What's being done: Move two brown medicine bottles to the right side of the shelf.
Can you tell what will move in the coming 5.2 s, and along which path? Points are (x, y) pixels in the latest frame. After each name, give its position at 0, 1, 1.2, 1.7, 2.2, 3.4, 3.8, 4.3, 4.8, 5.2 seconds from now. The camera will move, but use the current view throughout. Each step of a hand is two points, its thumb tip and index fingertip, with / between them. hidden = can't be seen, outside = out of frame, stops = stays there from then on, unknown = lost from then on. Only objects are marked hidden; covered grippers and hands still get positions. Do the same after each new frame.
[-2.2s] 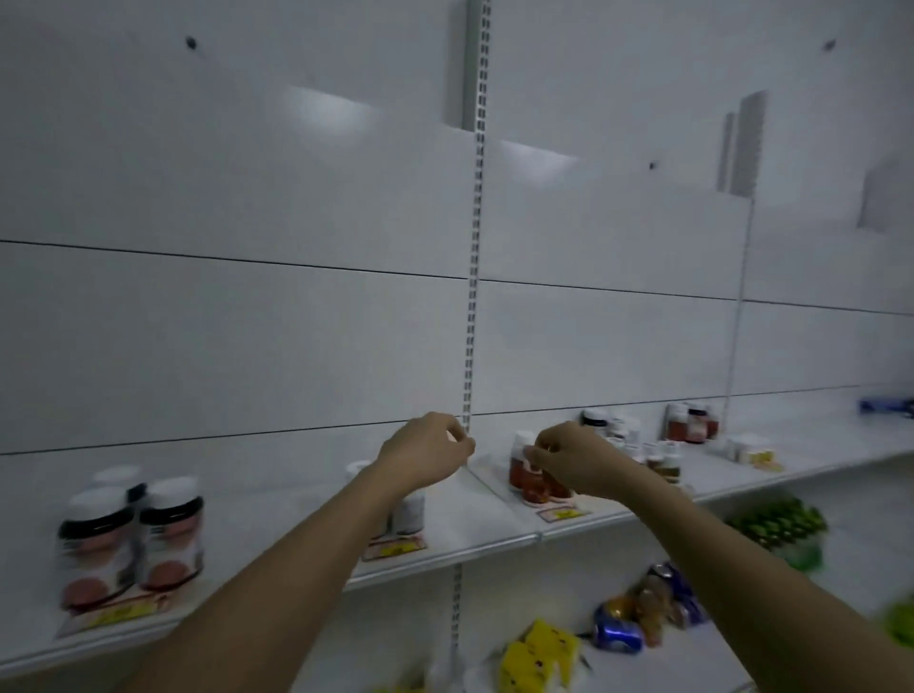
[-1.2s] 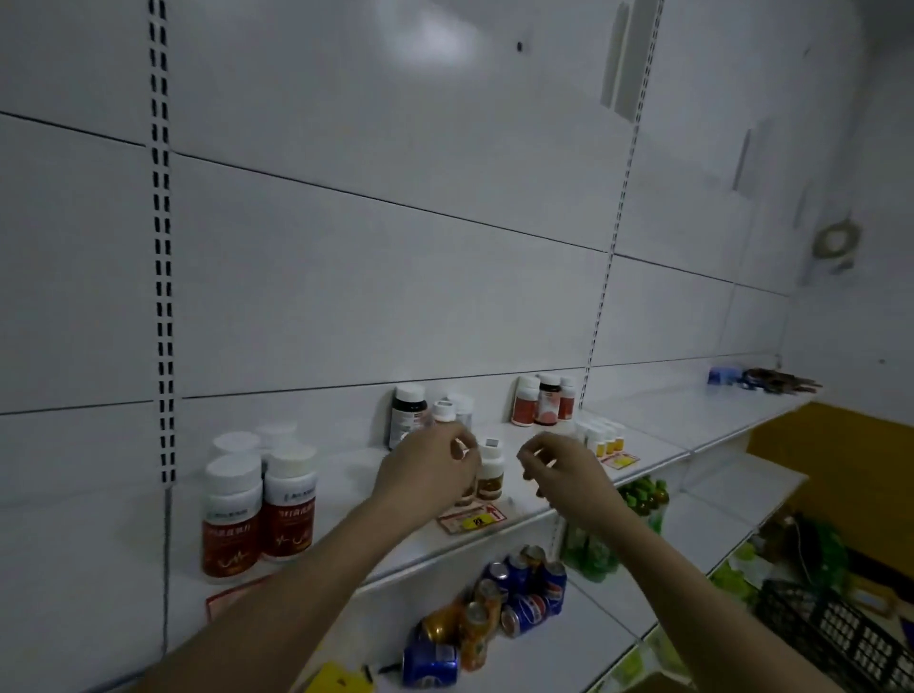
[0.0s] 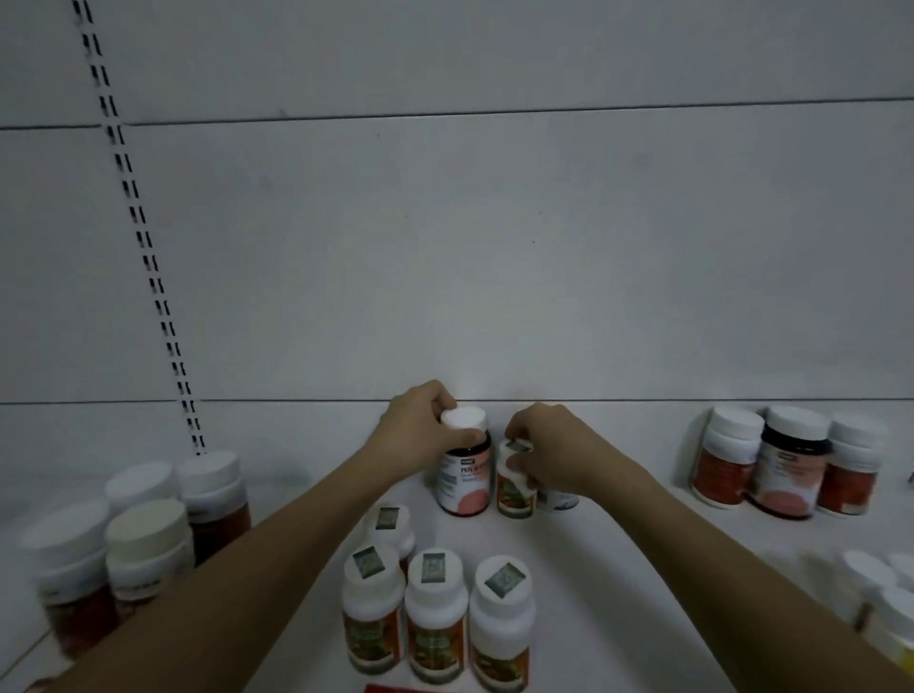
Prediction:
brown bottle with pink label and white cap: (464, 463) (398, 318) (376, 327) (352, 366) (343, 390) (122, 411) outside outside outside outside
small white bottle with green and orange label: (516, 480) (505, 367) (493, 392) (442, 508) (431, 539) (420, 537) stops
left hand: (484, 436)/(453, 417) (401, 246)/(385, 231) (378, 255)/(364, 240) (348, 300)/(340, 279) (342, 326)/(336, 305) (126, 448)/(94, 332) outside outside outside outside
right hand: (509, 453)/(507, 436) (512, 302)/(484, 298) (479, 327)/(489, 331) (437, 474)/(435, 446) (421, 530)/(428, 501) (107, 306)/(129, 299) outside outside outside outside

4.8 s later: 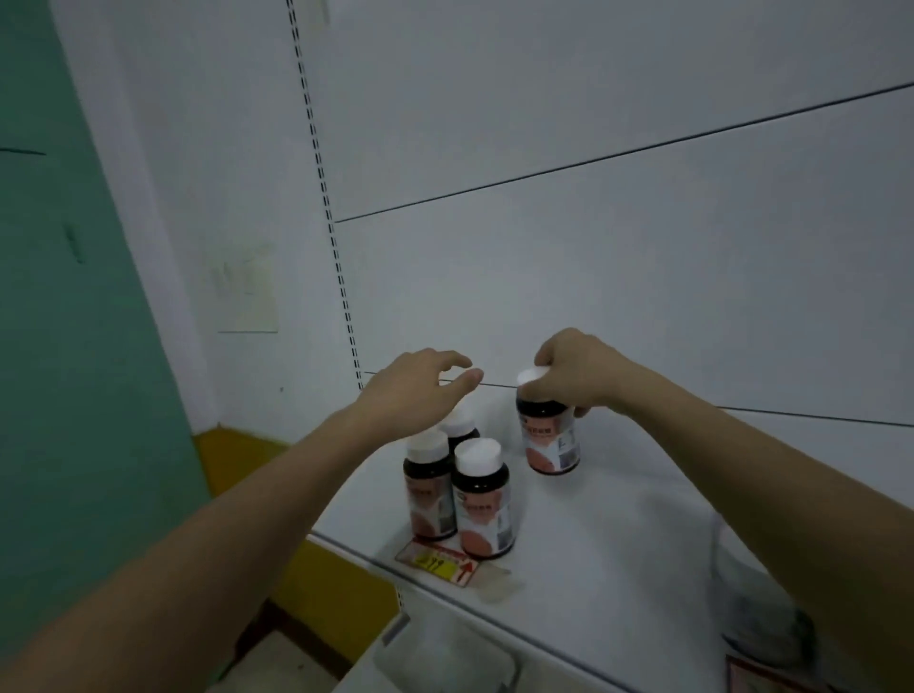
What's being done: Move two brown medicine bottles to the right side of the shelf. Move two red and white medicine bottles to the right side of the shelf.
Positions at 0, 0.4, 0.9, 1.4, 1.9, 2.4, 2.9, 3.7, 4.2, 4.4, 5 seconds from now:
brown bottle with pink label and white cap: (547, 423) (501, 435) (500, 451) stops
left hand: (481, 367)/(473, 365) (467, 360)/(463, 369) (488, 362)/(496, 369) (730, 385)/(725, 392) unknown
right hand: (519, 391)/(540, 382) (476, 429)/(492, 417) (500, 382)/(524, 396) (807, 412)/(831, 475) unknown

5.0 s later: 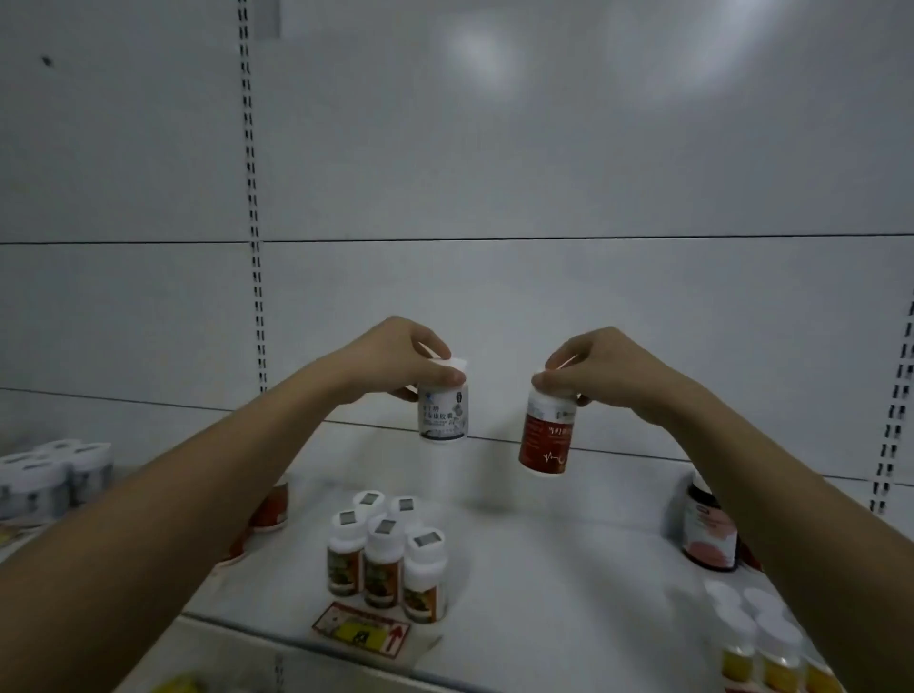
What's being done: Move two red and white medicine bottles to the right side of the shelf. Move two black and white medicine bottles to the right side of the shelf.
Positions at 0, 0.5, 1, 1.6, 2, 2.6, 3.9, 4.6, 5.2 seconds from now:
white bottle with black print: (443, 400) (191, 404) outside outside (64, 409) (73, 436) stops
white bottle with red label: (548, 426) (311, 411) (30, 414) (78, 388) (134, 382) (139, 408) (234, 439) (230, 449) (230, 449)
left hand: (458, 375)/(447, 359) (205, 370)/(205, 351) outside outside (86, 393)/(94, 386) (91, 437)/(107, 433) (213, 490)/(229, 477) (209, 490)/(223, 475) (241, 378)/(261, 376)
right hand: (536, 378)/(546, 377) (298, 351)/(307, 358) (24, 368)/(28, 362) (44, 349)/(75, 349) (107, 349)/(129, 348) (118, 378)/(141, 375) (218, 411)/(237, 404) (238, 411)/(242, 417) (309, 408)/(310, 432)

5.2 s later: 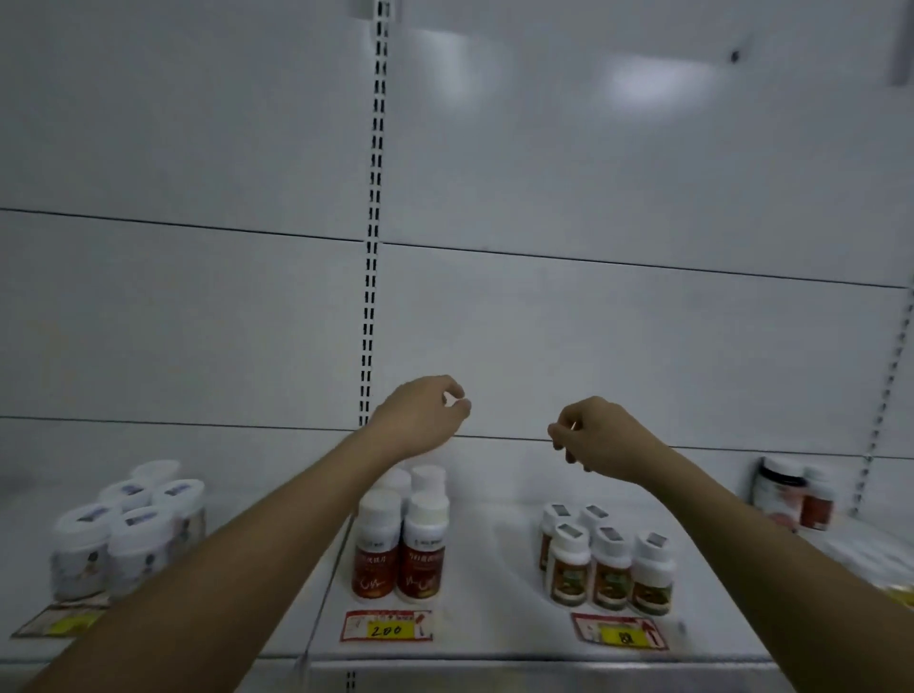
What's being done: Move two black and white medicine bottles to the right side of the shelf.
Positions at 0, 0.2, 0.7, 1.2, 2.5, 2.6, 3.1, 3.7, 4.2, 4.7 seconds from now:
brown bottle with pink label and white cap: (778, 493) (778, 493) (778, 493) (787, 496) (800, 473) (785, 478) (581, 430) (401, 386) stops
white bottle with red label: (815, 499) (815, 499) (815, 499) (815, 499) outside outside (711, 420) (489, 415) (440, 456) (430, 460)
left hand: (468, 398)/(464, 394) (603, 446)/(590, 441) (882, 515)/(852, 505) (814, 464)/(785, 445) (882, 441)/(821, 408) (866, 442)/(803, 410) (652, 386)/(594, 352) (431, 355)/(401, 332) (419, 360)/(400, 340) (405, 364)/(397, 346)
right hand: (553, 427)/(559, 451) (671, 465)/(685, 495) outside (862, 474)/(867, 477) outside/(908, 425) outside/(908, 416) (710, 368)/(681, 348) (478, 383)/(469, 371) (437, 432)/(425, 424) (424, 455)/(421, 443)

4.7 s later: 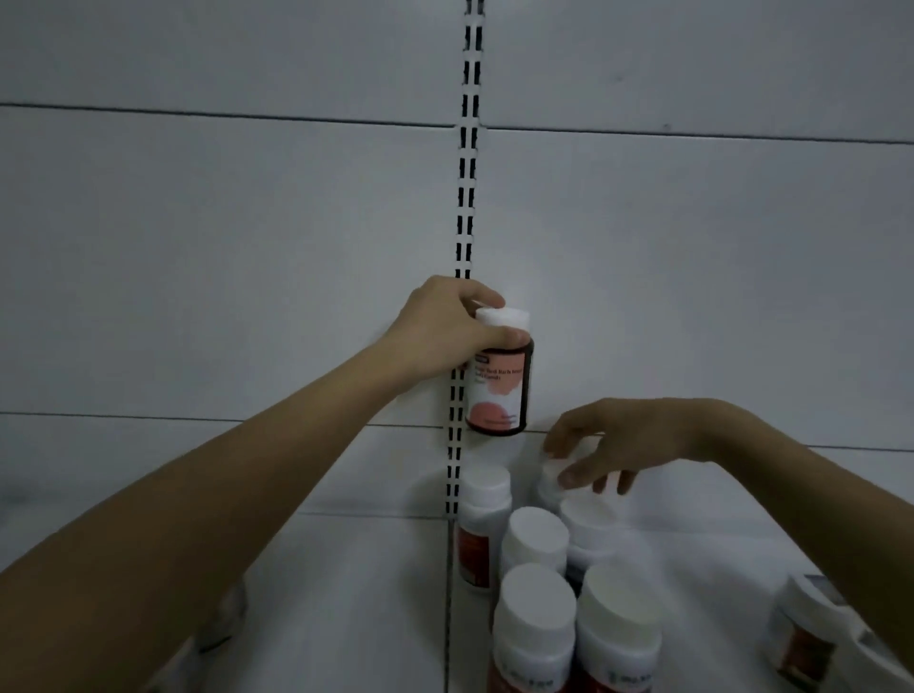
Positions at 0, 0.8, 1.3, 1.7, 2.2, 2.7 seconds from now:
brown bottle with pink label and white cap: (498, 372) (184, 475) outside outside outside outside
left hand: (526, 335)/(503, 304) (231, 599)/(202, 332) outside outside outside outside
right hand: (559, 478)/(543, 452) (228, 563)/(243, 462) outside outside outside outside

